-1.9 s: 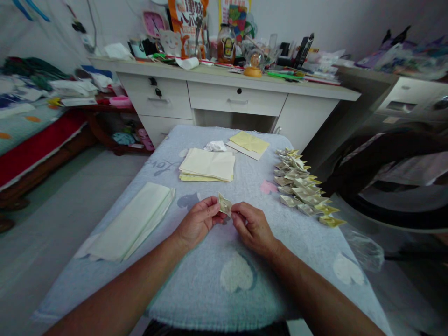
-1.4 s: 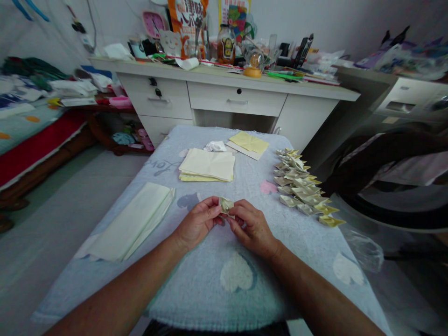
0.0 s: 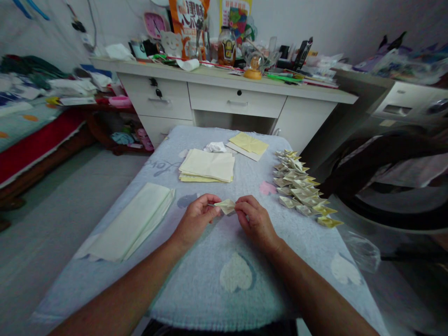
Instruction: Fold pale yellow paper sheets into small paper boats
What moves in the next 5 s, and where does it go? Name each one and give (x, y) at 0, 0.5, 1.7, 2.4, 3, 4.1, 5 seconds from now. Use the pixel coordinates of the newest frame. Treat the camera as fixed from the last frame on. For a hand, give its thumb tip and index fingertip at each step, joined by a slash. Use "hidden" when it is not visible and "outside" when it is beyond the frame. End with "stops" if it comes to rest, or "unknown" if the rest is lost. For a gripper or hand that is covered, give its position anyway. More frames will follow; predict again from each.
small folded paper boat: (226, 206) (238, 196) hidden hidden hidden hidden hidden
pale yellow paper sheet: (208, 164) (208, 164) (208, 164) (208, 164) (208, 162) (224, 204) (230, 212)
left hand: (222, 209)/(221, 203) (221, 207)/(221, 202) (224, 213)/(223, 208) (214, 203)/(214, 202) (210, 199)/(211, 199) (212, 205)/(206, 185) (201, 221)/(220, 199)
right hand: (241, 213)/(233, 212) (245, 203)/(248, 203) (316, 180)/(310, 178) (246, 187)/(244, 182) (224, 178)/(223, 178) (251, 206)/(243, 198) (251, 210)/(240, 209)

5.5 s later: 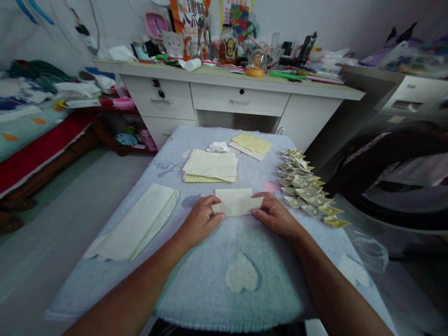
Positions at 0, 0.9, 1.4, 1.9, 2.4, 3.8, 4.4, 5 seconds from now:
pale yellow paper sheet: (236, 203) (235, 204) (236, 204) (234, 204) (238, 206) (236, 208) (236, 213) (236, 216)
left hand: (224, 214)/(226, 215) (220, 212)/(214, 209) (218, 215)/(233, 207) (222, 205)/(211, 195) (224, 206)/(222, 202) (221, 201)/(218, 208) (220, 201)/(217, 209) (219, 206)/(218, 208)
right hand: (252, 211)/(248, 210) (252, 211)/(256, 216) (253, 210)/(256, 193) (249, 212)/(251, 193) (251, 204)/(259, 183) (254, 202)/(254, 208) (253, 203)/(257, 211) (249, 207)/(254, 211)

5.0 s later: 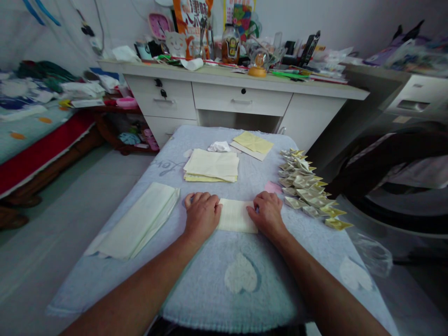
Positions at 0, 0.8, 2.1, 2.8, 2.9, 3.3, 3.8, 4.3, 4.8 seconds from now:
pale yellow paper sheet: (236, 216) (233, 214) (227, 214) (234, 215) (234, 216) (232, 215) (236, 201) (231, 200) (234, 204)
left hand: (219, 206)/(218, 207) (228, 216)/(226, 208) (211, 225)/(228, 210) (209, 225)/(227, 211) (209, 225)/(227, 211) (208, 212)/(222, 202) (231, 216)/(229, 220) (226, 208)/(227, 196) (226, 206)/(229, 193)
right hand: (249, 207)/(254, 212) (237, 213)/(241, 210) (230, 226)/(236, 201) (266, 227)/(267, 201) (268, 224)/(265, 202) (242, 234)/(237, 226) (247, 216)/(246, 219) (236, 233)/(233, 215) (238, 234)/(228, 220)

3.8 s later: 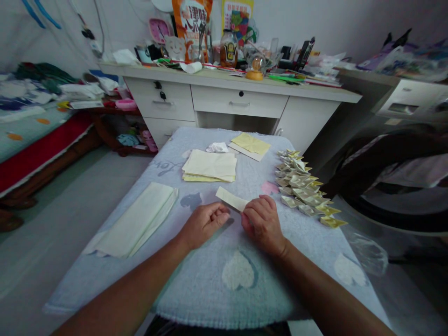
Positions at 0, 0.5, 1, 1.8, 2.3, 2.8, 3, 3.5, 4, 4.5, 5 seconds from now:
pale yellow paper sheet: (233, 200) (229, 199) (232, 203) (237, 207) (235, 211) (237, 208) (237, 209) (236, 208) (233, 211) stops
left hand: (228, 214)/(227, 218) (224, 207)/(225, 195) (224, 204)/(227, 192) (227, 218)/(235, 203) (226, 214)/(233, 200) (224, 225)/(233, 199) (225, 220)/(231, 198) (224, 218)/(230, 195) (222, 211)/(223, 189) (217, 209)/(222, 204) (224, 229)/(228, 222)
right hand: (244, 214)/(243, 217) (233, 231)/(231, 213) (236, 232)/(226, 218) (239, 228)/(234, 223) (247, 225)/(239, 219) (248, 220)/(242, 216) (245, 221)/(241, 217) (244, 220)/(239, 218) (244, 227)/(237, 221) (238, 237)/(236, 237) (238, 230)/(237, 231)

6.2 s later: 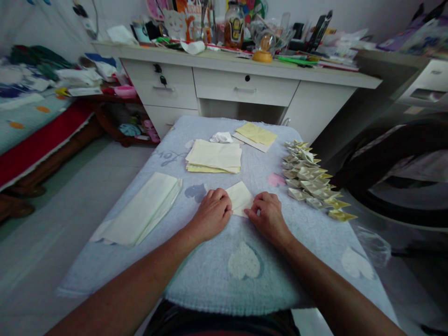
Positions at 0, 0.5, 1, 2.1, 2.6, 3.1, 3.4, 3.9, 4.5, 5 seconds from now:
pale yellow paper sheet: (238, 199) (238, 199) (239, 198) (238, 199) (242, 200) (242, 201) (241, 202) (244, 194) (241, 208) (239, 210)
left hand: (228, 211)/(230, 213) (225, 211)/(232, 209) (233, 211)/(232, 208) (233, 210)/(243, 207) (231, 212)/(244, 207) (231, 211)/(238, 185) (232, 211)/(226, 176) (234, 199)/(226, 178) (233, 206)/(235, 194) (231, 210)/(239, 200)
right hand: (247, 210)/(253, 216) (247, 210)/(252, 214) (247, 210)/(253, 214) (239, 210)/(246, 198) (257, 216)/(262, 188) (247, 202)/(252, 180) (243, 196)/(242, 183) (252, 187)/(258, 188) (247, 194)/(251, 186) (246, 200)/(245, 193)

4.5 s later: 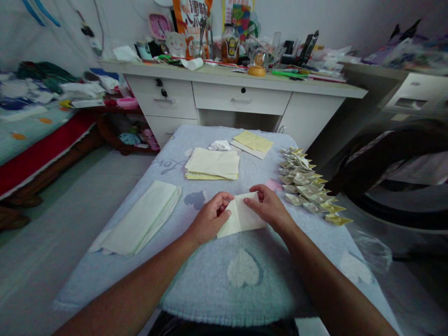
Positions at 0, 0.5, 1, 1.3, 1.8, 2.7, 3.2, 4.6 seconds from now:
right hand: (245, 200)/(249, 192) (244, 206)/(244, 199) (246, 205)/(244, 204) (247, 209)/(242, 209) (242, 216)/(239, 216) (243, 218)/(236, 212) stops

